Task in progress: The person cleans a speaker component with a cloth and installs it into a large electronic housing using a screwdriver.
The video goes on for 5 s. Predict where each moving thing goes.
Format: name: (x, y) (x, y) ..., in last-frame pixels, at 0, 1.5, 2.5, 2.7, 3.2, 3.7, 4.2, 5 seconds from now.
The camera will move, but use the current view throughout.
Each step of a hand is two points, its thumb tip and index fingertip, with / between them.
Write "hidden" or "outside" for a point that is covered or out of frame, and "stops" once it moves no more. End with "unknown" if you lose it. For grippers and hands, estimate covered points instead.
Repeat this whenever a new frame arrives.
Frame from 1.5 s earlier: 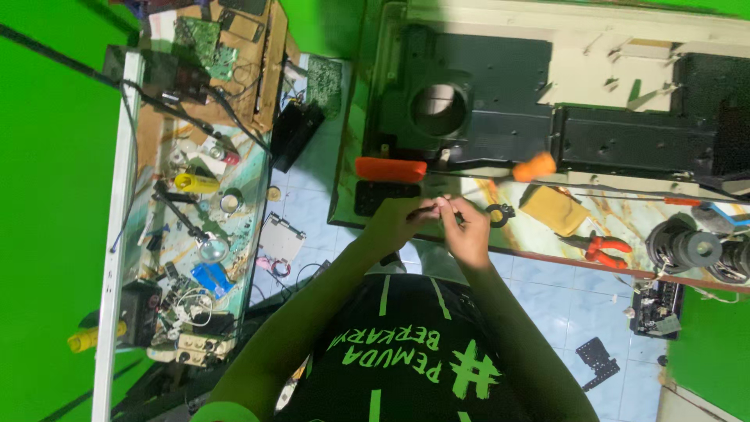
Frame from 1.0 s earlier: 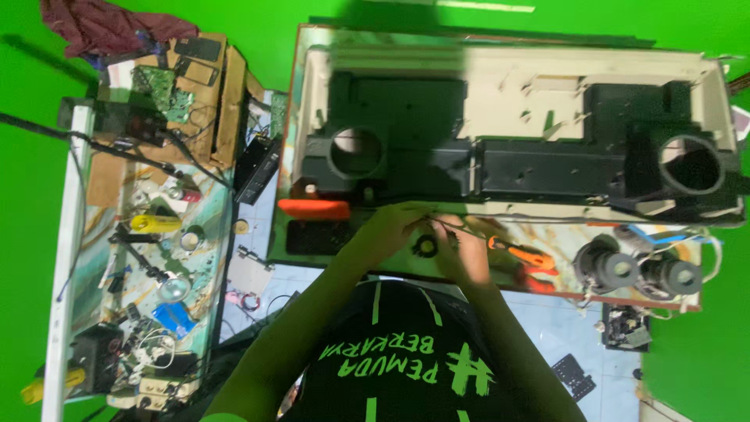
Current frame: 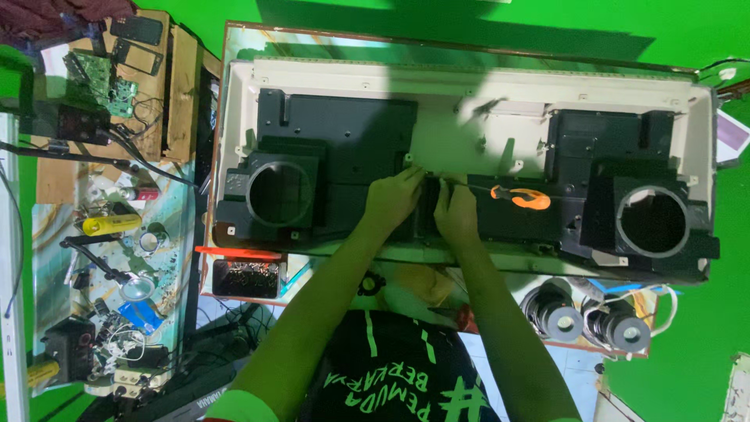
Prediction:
orange-handled screwdriver: (502, 193) (470, 193) (455, 168) (458, 171) (452, 169) (469, 171) (461, 165) (468, 154)
left hand: (419, 187)/(420, 169) (447, 192)/(469, 160) (442, 182)/(450, 158) (443, 180)/(455, 159) (442, 182)/(452, 161) (453, 184)/(456, 162) (451, 187)/(462, 153) (453, 174)/(466, 148)
right hand: (441, 183)/(443, 179) (436, 201)/(431, 189) (440, 167)/(447, 135) (451, 171)/(450, 133) (451, 175)/(445, 137) (458, 162)/(467, 134) (464, 164)/(461, 129) (460, 156)/(479, 113)

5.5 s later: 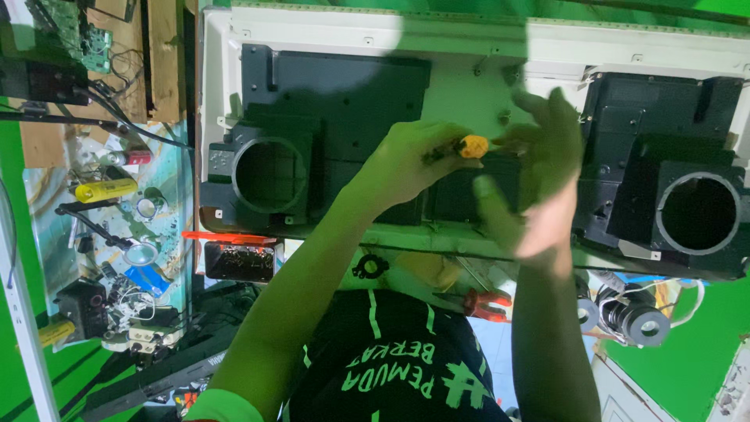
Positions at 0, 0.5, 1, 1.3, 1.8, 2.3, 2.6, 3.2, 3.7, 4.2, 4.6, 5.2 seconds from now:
orange-handled screwdriver: (470, 147) (484, 144) (566, 180) (600, 233) (482, 218) (308, 336) (269, 290) (350, 312) (457, 351) (572, 316) (612, 285) (595, 167)
left hand: (472, 165)/(476, 132) (480, 173)/(475, 131) (448, 211)/(445, 170) (446, 244)/(450, 223) (394, 309)/(396, 316) (332, 334)/(337, 340) (285, 327)/(295, 317) (290, 342)/(296, 323) (350, 331)/(355, 324) (437, 278)/(439, 259) (475, 235)/(480, 219) (491, 155)/(485, 125)
right hand: (491, 182)/(550, 115) (448, 163)/(454, 158) (477, 191)/(479, 186) (483, 250)/(486, 244) (453, 307)/(444, 292) (343, 355)/(339, 340) (313, 327)/(311, 316) (298, 333)/(294, 323) (361, 337)/(361, 329) (464, 280)/(465, 266) (498, 236)/(500, 224) (516, 140)/(516, 134)

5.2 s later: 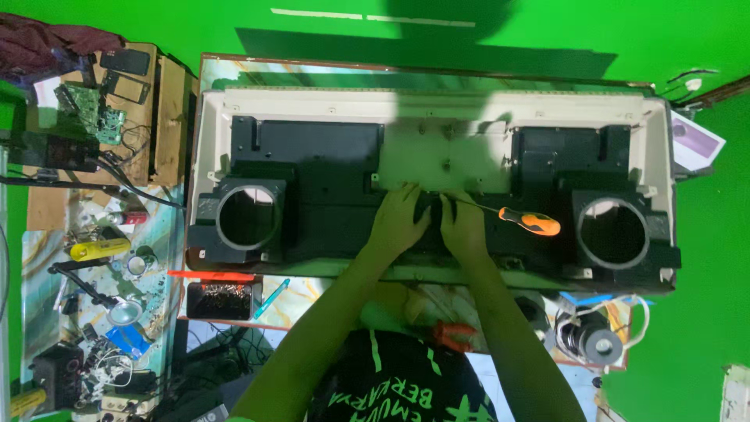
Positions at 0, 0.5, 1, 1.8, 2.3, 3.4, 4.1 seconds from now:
orange-handled screwdriver: (509, 216) (497, 207) (465, 201) (457, 201) (463, 188) (453, 191) (464, 183)
left hand: (428, 211)/(419, 186) (431, 206)/(423, 183) (419, 199)/(424, 168) (443, 203)/(457, 185) (447, 199)/(459, 175) (448, 204)/(458, 180) (459, 194)/(465, 170)
right hand: (444, 198)/(444, 192) (437, 194)/(435, 188) (435, 196)/(434, 186) (460, 209)/(469, 181) (453, 199)/(461, 162) (447, 201)/(448, 168) (459, 190)/(463, 146)

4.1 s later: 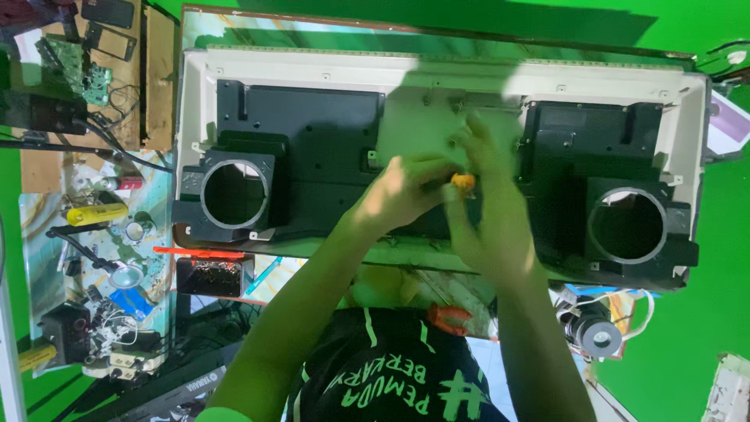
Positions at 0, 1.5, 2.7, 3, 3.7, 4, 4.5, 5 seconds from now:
orange-handled screwdriver: (462, 181) (459, 172) (531, 176) (535, 210) (294, 279) (220, 336) (197, 290) (281, 317)
left hand: (457, 190)/(465, 165) (449, 180)/(455, 166) (422, 239)/(416, 219) (409, 273)/(412, 257) (292, 359)/(303, 357) (240, 372)/(250, 365) (218, 325)/(214, 322) (232, 354)/(236, 338)
right hand: (456, 190)/(462, 143) (473, 184)/(497, 129) (436, 231)/(439, 222) (424, 274)/(426, 267) (315, 367)/(313, 344) (261, 374)/(261, 357) (235, 340)/(236, 331) (218, 353)/(219, 343)

